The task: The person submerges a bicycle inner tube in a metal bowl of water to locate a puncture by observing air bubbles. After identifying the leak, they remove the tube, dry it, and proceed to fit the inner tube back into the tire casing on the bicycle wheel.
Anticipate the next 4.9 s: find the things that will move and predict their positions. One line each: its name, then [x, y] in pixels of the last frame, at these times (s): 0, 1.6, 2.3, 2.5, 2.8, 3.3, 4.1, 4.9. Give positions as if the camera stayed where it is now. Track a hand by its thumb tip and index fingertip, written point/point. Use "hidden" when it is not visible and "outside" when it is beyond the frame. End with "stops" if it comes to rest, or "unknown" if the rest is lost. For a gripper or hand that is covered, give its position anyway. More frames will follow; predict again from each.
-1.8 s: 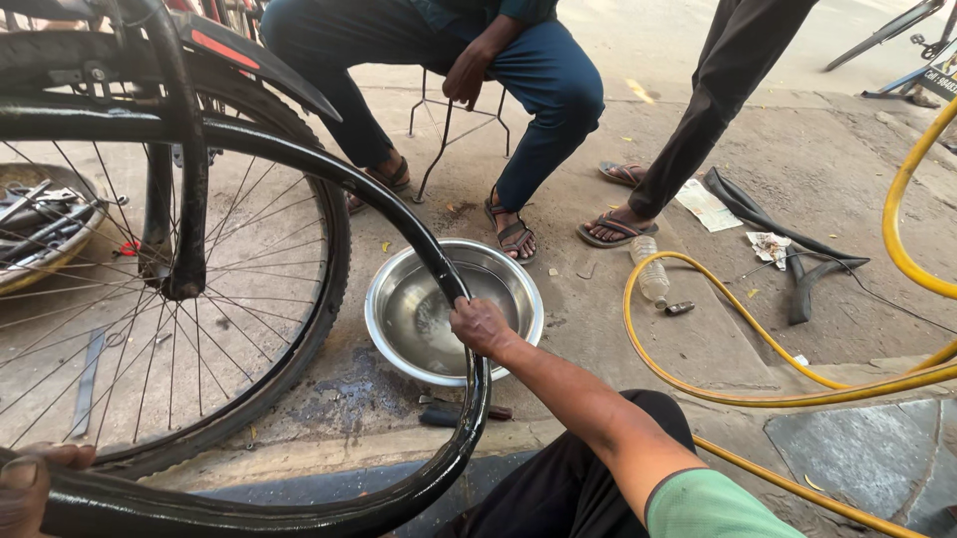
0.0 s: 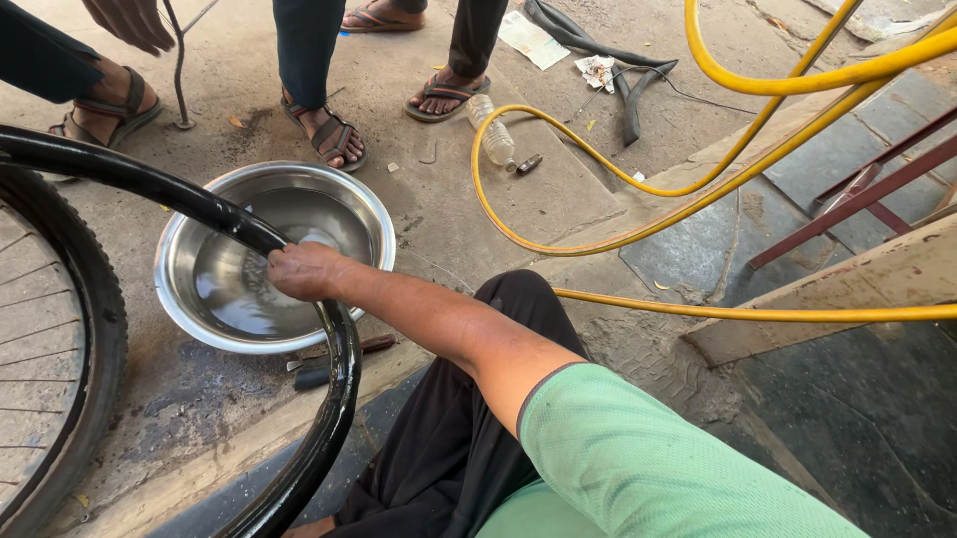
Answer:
black bicycle inner tube: [254, 233] [242, 222] [229, 238] [236, 293] [242, 296] [231, 287] [262, 254] [265, 249]
right hand: [287, 277]/[291, 277] [292, 265]/[293, 264] [309, 255]/[298, 249] [324, 209]/[324, 212] [335, 215]/[338, 225] [339, 262]/[337, 268] [350, 269]/[350, 271] [352, 309]/[355, 313]

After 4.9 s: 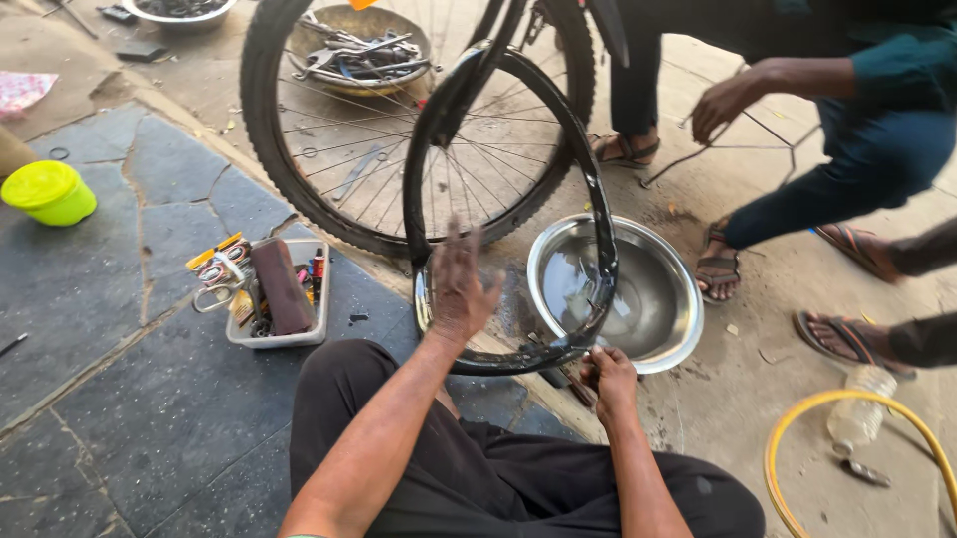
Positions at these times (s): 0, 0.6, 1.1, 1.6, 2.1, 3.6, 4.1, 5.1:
black bicycle inner tube: [606, 269] [598, 274] [597, 269] [606, 263] [613, 272] [598, 287] [585, 258] [541, 340]
small metal valve parts: hidden hidden hidden hidden hidden [562, 323] [543, 315] hidden
left hand: [502, 274]/[477, 224] [561, 352]/[560, 332] [552, 330]/[546, 319] [538, 310]/[540, 319] [445, 223]/[454, 237] [479, 249]/[456, 247] [536, 316]/[554, 330] [251, 368]/[249, 366]
right hand: [598, 351]/[596, 356] [580, 339]/[569, 345] [547, 339]/[537, 349] [545, 322]/[539, 342] [502, 355]/[504, 374] [614, 321]/[564, 321] [535, 344]/[551, 304] [568, 316]/[570, 315]

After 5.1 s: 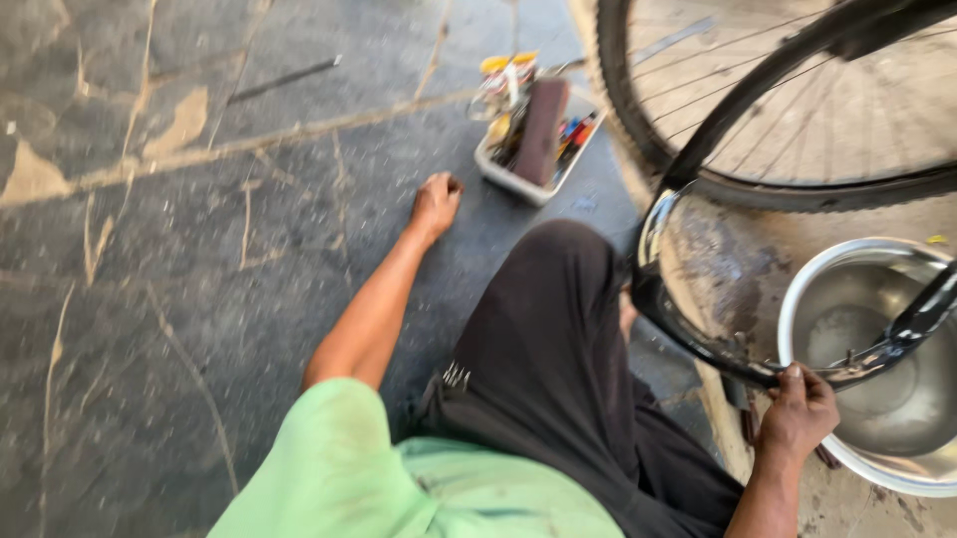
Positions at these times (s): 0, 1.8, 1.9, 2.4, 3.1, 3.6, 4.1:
black bicycle inner tube: [733, 359] [948, 229] [949, 220] [899, 99] outside outside [883, 92]
white plastic box of tools: [538, 138] [538, 138] [538, 138] [538, 138] [538, 138] [532, 142] [497, 83]
left hand: [457, 185]/[457, 181] [440, 259]/[420, 225] [438, 264]/[418, 231] [412, 274]/[411, 243] [486, 200]/[502, 153] [480, 186]/[480, 174] [524, 91]/[519, 115]
right hand: [790, 363]/[791, 363] outside outside outside outside outside outside

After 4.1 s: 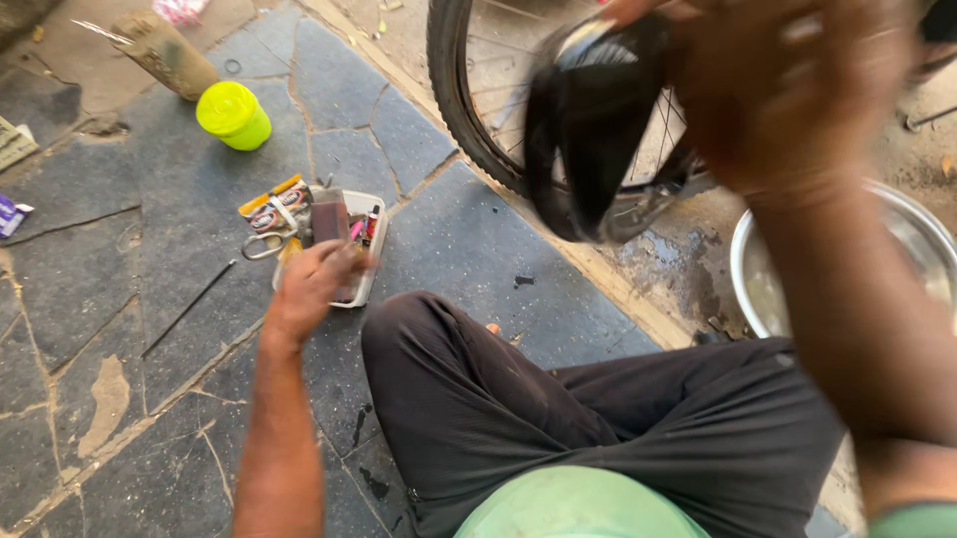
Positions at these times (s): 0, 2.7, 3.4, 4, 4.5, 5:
black bicycle inner tube: [598, 127] outside outside [658, 20] [658, 48] [658, 48]
spoked bicycle wheel with tire: [553, 97] hidden [664, 59] [662, 62] [669, 72] [651, 107]
right hand: outside [513, 45]/[517, 25] [536, 3]/[546, 7] [481, 38]/[470, 41] [520, 109]/[518, 105] [501, 194]/[528, 176]

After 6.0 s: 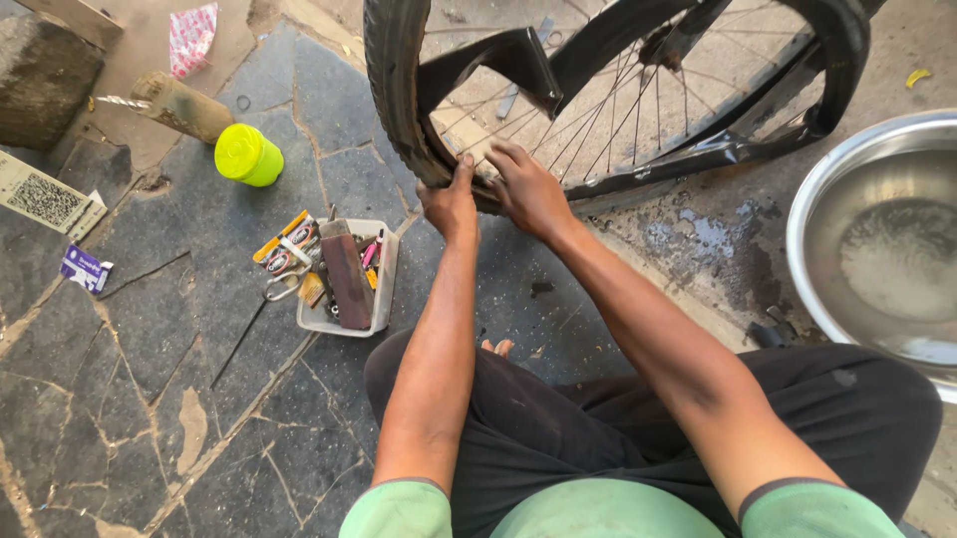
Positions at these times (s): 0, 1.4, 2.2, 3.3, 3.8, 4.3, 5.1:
spoked bicycle wheel with tire: [636, 67] [628, 56] [644, 58] [555, 98] [597, 176] [576, 165] [613, 128]
left hand: [467, 155]/[430, 167] [453, 167]/[450, 178] [461, 173]/[454, 173] [474, 168]/[439, 148] [496, 120]/[489, 124] [483, 129]/[464, 142] [505, 118]/[482, 122]
right hand: [494, 187]/[496, 157] [472, 175]/[494, 149] [476, 174]/[495, 147] [501, 165]/[503, 145] unknown

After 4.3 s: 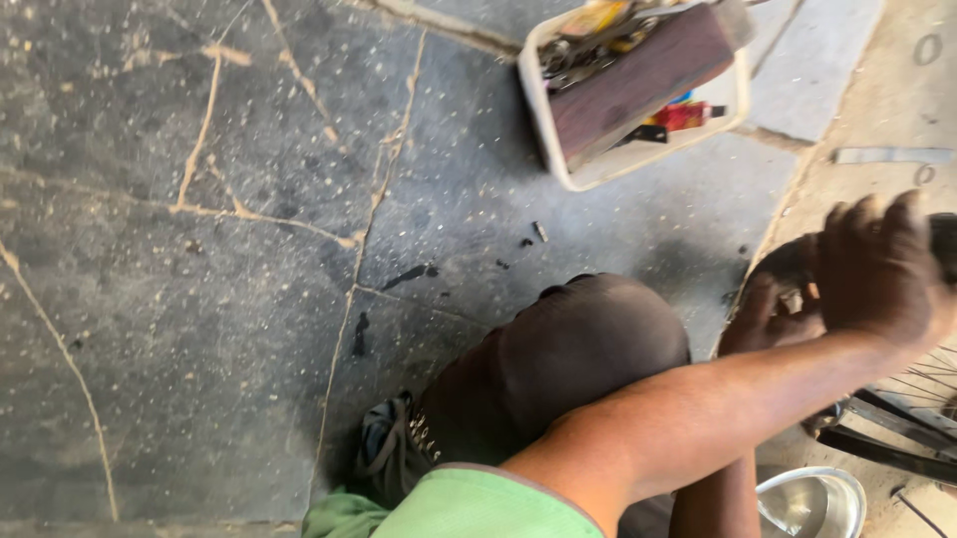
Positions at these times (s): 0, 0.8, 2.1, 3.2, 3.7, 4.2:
spoked bicycle wheel with tire: [890, 366] [874, 347] [815, 270] hidden [890, 290] outside
left hand: [935, 240]/[906, 210] [899, 231]/[880, 191] [809, 144]/[801, 142] unknown
right hand: [836, 317]/[874, 301] [692, 419]/[711, 404] [671, 369]/[669, 367] [665, 401]/[657, 377] [704, 383]/[714, 372] [720, 379]/[728, 369]

